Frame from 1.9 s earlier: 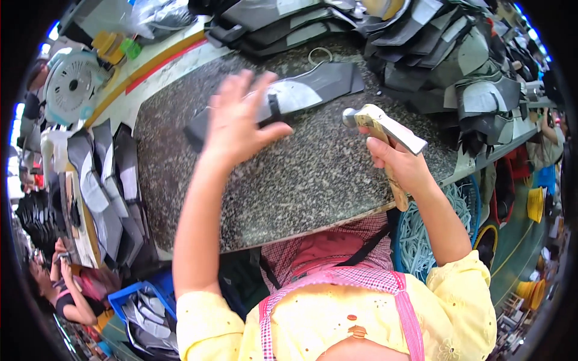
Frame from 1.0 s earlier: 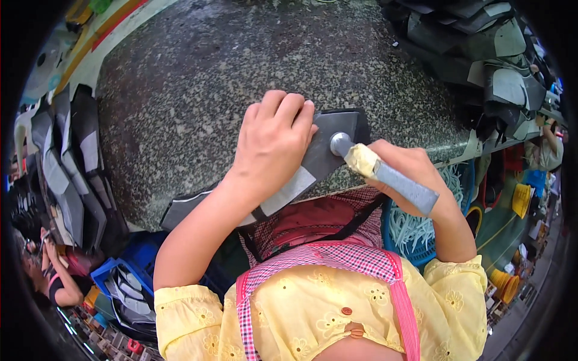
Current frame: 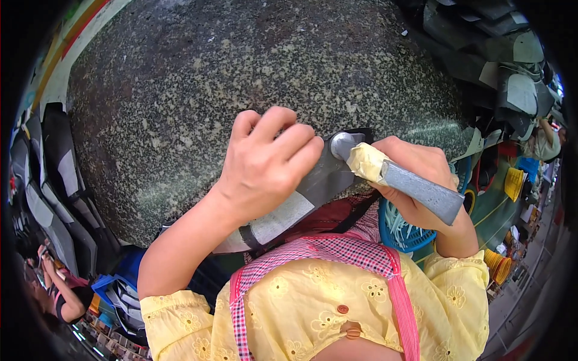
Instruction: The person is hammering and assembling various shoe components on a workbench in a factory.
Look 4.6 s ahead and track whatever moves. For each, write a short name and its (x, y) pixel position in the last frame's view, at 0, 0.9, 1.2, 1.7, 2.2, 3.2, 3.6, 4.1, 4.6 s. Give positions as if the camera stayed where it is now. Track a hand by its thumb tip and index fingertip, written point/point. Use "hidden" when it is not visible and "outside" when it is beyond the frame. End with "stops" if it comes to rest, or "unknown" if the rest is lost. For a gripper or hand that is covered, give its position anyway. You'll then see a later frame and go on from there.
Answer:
hammer with tape-wrapped head: (372, 165) (365, 165) (371, 170) (353, 158) (347, 146) (375, 132) (377, 133) (365, 141) (363, 153)
black and grey shoe upper piece: (257, 226) (267, 227) (319, 179) (289, 215) (279, 225) (287, 194) (295, 192) (307, 188) (290, 192)
left hand: (300, 158)/(315, 142) (292, 167)/(305, 145) (292, 177)/(307, 155) (290, 179)/(302, 155) (280, 192)/(287, 174) (293, 165)/(275, 156) (300, 163)/(297, 142) (290, 170)/(302, 148) (287, 178)/(273, 155)
right hand: (372, 182)/(376, 162) (359, 176)/(365, 158) (359, 167)/(369, 154) (349, 173)/(363, 156) (341, 163)/(358, 148) (354, 147)/(377, 130) (353, 148)/(376, 131) (351, 163)/(365, 142) (346, 162)/(359, 147)

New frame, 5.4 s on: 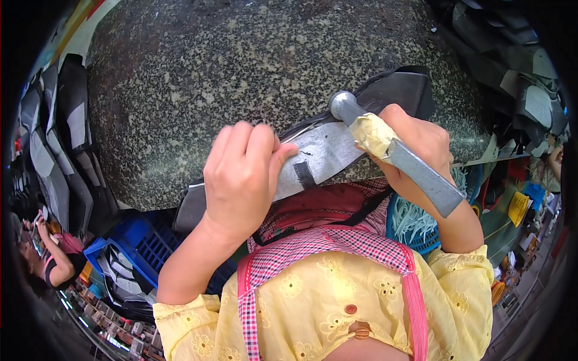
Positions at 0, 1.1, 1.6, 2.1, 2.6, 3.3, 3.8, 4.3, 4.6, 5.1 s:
hammer with tape-wrapped head: (377, 137) (371, 149) (371, 132) (358, 142) (385, 134) (458, 47) (414, 93) (418, 112) (411, 123) (396, 120)
black and grey shoe upper piece: (302, 165) (313, 165) (308, 167) (307, 173) (309, 172) (298, 213) (352, 144) (358, 132) (353, 123) (342, 121)
left hand: (291, 150)/(276, 138) (291, 155)/(300, 128) (288, 151)/(294, 134) (286, 155)/(290, 138) (280, 167)/(286, 152) (276, 233)/(305, 250) (314, 174)/(312, 168) (320, 149)/(317, 133) (312, 137)/(310, 131) (310, 134)/(310, 119)
right hand: (364, 143)/(380, 131) (360, 158)/(374, 136) (363, 142)/(373, 130) (348, 149)/(361, 136) (354, 143)/(369, 135) (458, 65)/(438, 55) (362, 157)/(337, 100) (349, 145)/(359, 111) (339, 152)/(369, 107) (331, 151)/(357, 99)

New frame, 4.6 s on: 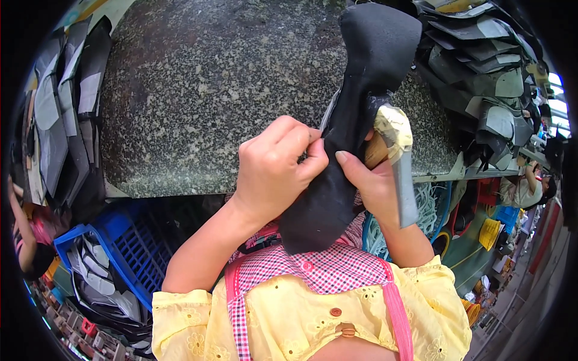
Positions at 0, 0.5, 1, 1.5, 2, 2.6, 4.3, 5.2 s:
hammer with tape-wrapped head: (392, 133) (381, 130) (389, 112) (468, 172) (373, 178) (372, 162) (391, 146) (338, 175)
black and grey shoe upper piece: (348, 131) (339, 130) (352, 144) (334, 172) (331, 171) (337, 172) (364, 157) (347, 146)
left hand: (315, 140)/(315, 134) (312, 139)/(314, 126) (301, 142)/(331, 132) (321, 154)/(325, 136) (312, 155)/(322, 145) (305, 170)/(320, 153) (295, 166)/(310, 153) (265, 166)/(281, 153)
right hand: (335, 155)/(360, 120) (328, 154)/(351, 114) (355, 154)/(352, 115) (444, 170)/(452, 150) (368, 183)/(373, 169) (363, 176)/(368, 158) (370, 160)/(374, 145) (340, 182)/(349, 166)

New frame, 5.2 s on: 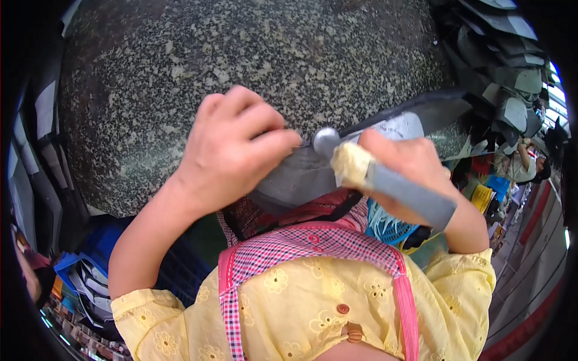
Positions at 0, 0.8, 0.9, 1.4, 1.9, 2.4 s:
hammer with tape-wrapped head: (358, 168) (340, 167) (342, 165) (339, 156) (380, 122) (359, 116)
black and grey shoe upper piece: (368, 134) (374, 129) (376, 128) (381, 124) (364, 161) (360, 159)
left hand: (268, 159)/(289, 144) (263, 163)/(271, 145) (266, 165)/(270, 148) (275, 167)/(276, 163) (272, 171)/(274, 160) (297, 168)/(284, 141)
right hand: (359, 175)/(370, 158) (335, 182)/(349, 156) (332, 185)/(348, 158) (333, 167)/(347, 143) (327, 154)/(345, 132) (352, 136)/(356, 117)

